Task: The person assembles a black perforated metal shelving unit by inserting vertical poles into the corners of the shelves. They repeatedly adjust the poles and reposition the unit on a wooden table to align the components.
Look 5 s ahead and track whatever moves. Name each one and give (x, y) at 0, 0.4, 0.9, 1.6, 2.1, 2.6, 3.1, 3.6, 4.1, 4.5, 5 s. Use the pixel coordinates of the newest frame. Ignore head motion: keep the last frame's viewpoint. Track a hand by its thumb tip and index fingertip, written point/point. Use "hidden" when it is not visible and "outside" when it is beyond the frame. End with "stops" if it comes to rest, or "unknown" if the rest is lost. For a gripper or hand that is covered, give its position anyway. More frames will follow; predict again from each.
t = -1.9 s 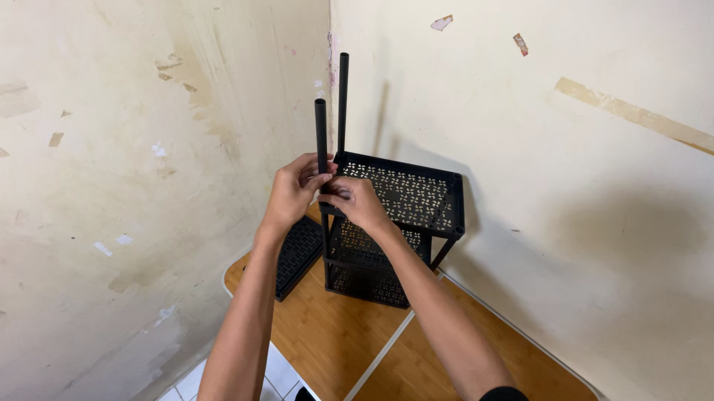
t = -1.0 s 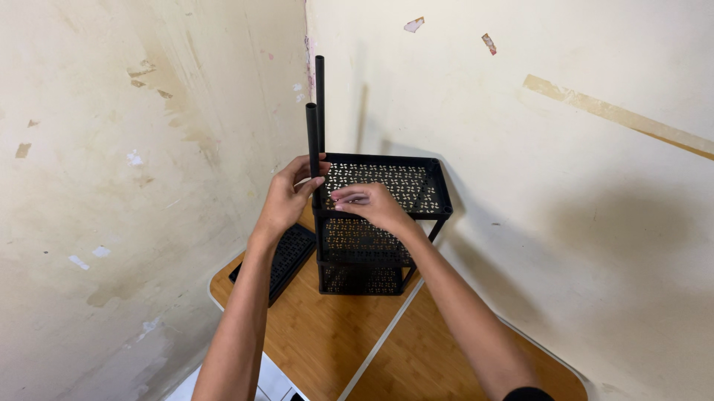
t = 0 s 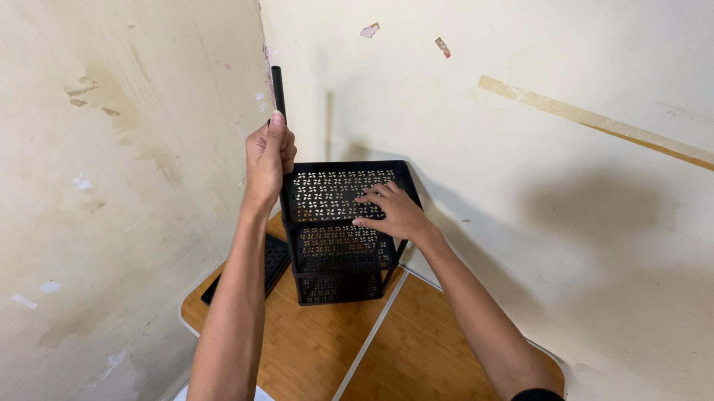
black tubular pole: (274, 167) (280, 167) (275, 169) (273, 170) (274, 169) (277, 170) (290, 173) stops
left hand: (274, 113)/(278, 150) (284, 111)/(283, 153) (289, 131)/(284, 165) (288, 192)/(292, 184) (288, 197)/(290, 181) (293, 201)/(293, 185) (295, 205)/(295, 189) (291, 204)/(283, 187) (293, 204)/(296, 191) (293, 206)/(290, 194) (291, 202)/(293, 187)
right hand: (355, 226)/(360, 203) (353, 226)/(359, 202) (350, 228)/(357, 203) (349, 228)/(358, 204) (349, 228)/(360, 201) (336, 224)/(341, 209) (294, 225)/(299, 217) (297, 224)/(295, 215) (289, 224)/(294, 216) stops

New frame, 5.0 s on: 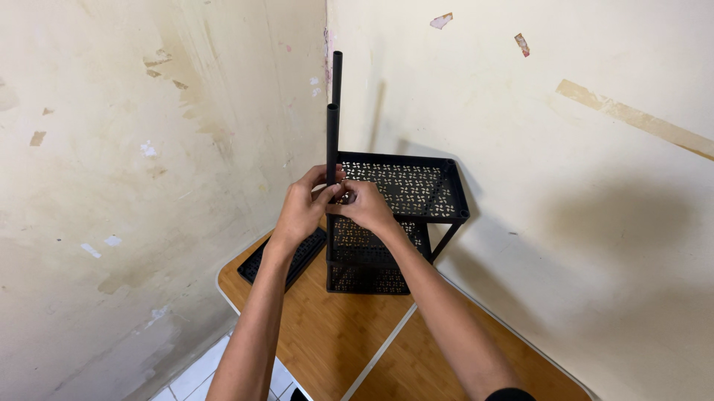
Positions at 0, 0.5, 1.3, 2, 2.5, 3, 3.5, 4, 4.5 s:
black perforated shelving unit: (386, 219) (389, 218) (383, 213) (370, 206) (373, 214) (371, 218) stops
black tubular pole: (332, 155) (336, 155) (347, 163) (338, 159) (331, 158) (322, 156) (319, 162) (320, 164) (322, 157)
left hand: (336, 185)/(339, 170) (340, 186)/(339, 177) (337, 174)/(337, 155) (329, 174)/(328, 151) (326, 181)/(331, 168) (324, 174)/(327, 162) (322, 175)/(322, 160) (320, 178)/(321, 163) (320, 175)/(322, 166)
right hand: (326, 209)/(335, 202) (329, 209)/(333, 200) (330, 202)/(340, 193) (317, 162)/(313, 154) (335, 121)/(325, 153) (323, 98)/(308, 127) (314, 95)/(311, 128) (313, 94)/(325, 124) (391, 182)/(388, 176)

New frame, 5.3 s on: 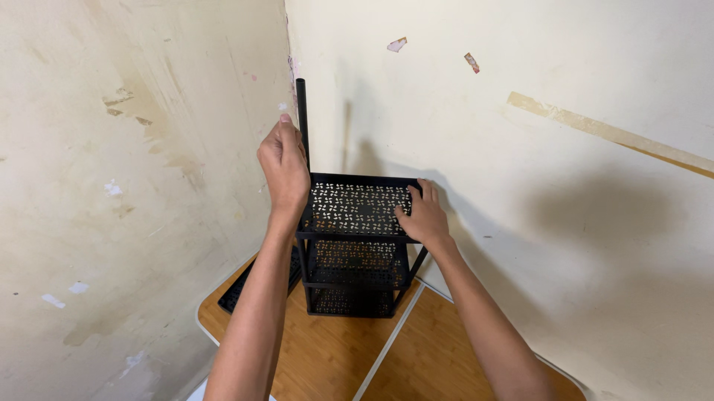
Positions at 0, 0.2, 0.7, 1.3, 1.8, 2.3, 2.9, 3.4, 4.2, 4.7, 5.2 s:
black perforated shelving unit: (358, 239) (357, 238) (361, 236) (358, 235) (360, 232) (360, 233) (385, 227) (386, 226) (385, 230) (381, 227) (381, 221)
black tubular pole: (292, 178) (291, 178) (294, 183) (294, 177) (294, 173) (291, 171) (328, 165) (331, 163) (324, 166) (326, 158) (320, 153)
left hand: (281, 112)/(293, 152) (285, 115)/(285, 148) (277, 126)/(294, 159) (279, 124)/(295, 148) (278, 130)/(292, 166) (282, 140)/(298, 164) (322, 132)/(331, 163) (328, 148)/(336, 170) (318, 151)/(324, 184) (327, 151)/(330, 172) (320, 146)/(323, 175)
right hand: (397, 208)/(414, 185) (397, 209)/(410, 187) (399, 208)/(409, 191) (401, 206)/(411, 191) (411, 203)/(420, 188) (425, 215)/(424, 194) (435, 195)/(452, 182) (442, 201)/(442, 188) (438, 203)/(433, 195) (438, 200)/(434, 192) (433, 192)/(433, 188)

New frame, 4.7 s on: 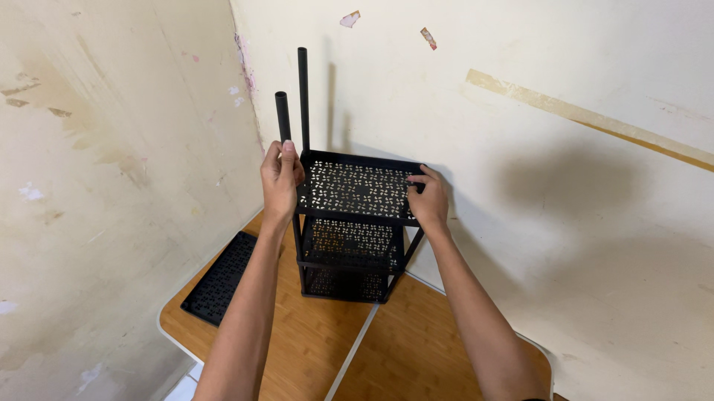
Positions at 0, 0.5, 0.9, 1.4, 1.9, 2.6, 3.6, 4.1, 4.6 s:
left hand: (287, 143)/(293, 166) (280, 137)/(287, 169) (282, 138)/(290, 169) (277, 132)/(285, 163) (275, 86)/(288, 124) (275, 105)/(293, 135) (264, 106)/(278, 147) (278, 141)/(289, 173) (281, 147)/(294, 174)

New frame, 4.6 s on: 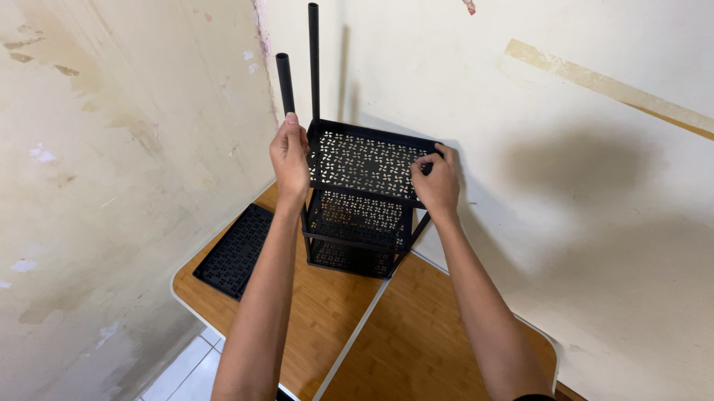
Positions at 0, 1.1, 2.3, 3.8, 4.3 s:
black perforated shelving unit: (361, 197) (362, 197) (366, 197) (416, 216) (416, 216)
black tubular pole: (291, 120) (291, 121) (300, 120) (357, 157) (357, 157)
left hand: (289, 117)/(302, 147) (285, 118)/(305, 150) (312, 111)/(319, 123) (228, 261)/(223, 256) (240, 262)/(235, 260)
right hand: (415, 165)/(419, 164) (404, 172)/(421, 149) (407, 174)/(405, 178) (261, 245)/(251, 232) (259, 244)/(257, 235)

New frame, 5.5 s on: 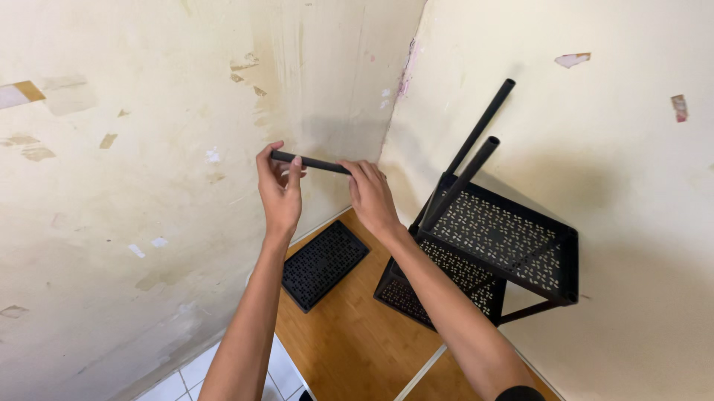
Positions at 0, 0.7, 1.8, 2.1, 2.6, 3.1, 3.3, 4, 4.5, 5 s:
black perforated shelving unit: (469, 258) (469, 258) (423, 213) (416, 216) (398, 228) (385, 230) stops
black tubular pole: (460, 184) (460, 184) (460, 184) (460, 184) (373, 161) (356, 158) (353, 154) (362, 161) stops
black tubular pole: (321, 165) (518, 117) (570, 163) (561, 166) (538, 173) (563, 159) (562, 156) (550, 153) (548, 151) (547, 143)
left hand: (297, 159)/(281, 143) (463, 119)/(435, 85) (463, 229)/(460, 203) (443, 229)/(451, 216) (424, 251)/(434, 237) (452, 198)/(449, 178) (450, 194)/(454, 171) (447, 193)/(453, 175) (447, 194)/(455, 176) (439, 170)/(440, 166)
right hand: (351, 180)/(341, 163) (521, 126)/(530, 103) (546, 178)/(541, 168) (538, 184)/(531, 173) (517, 193)/(509, 184) (540, 180)/(536, 168) (539, 176)/(534, 164) (523, 175)/(532, 174) (522, 177)/(528, 171) (510, 185)/(513, 172)

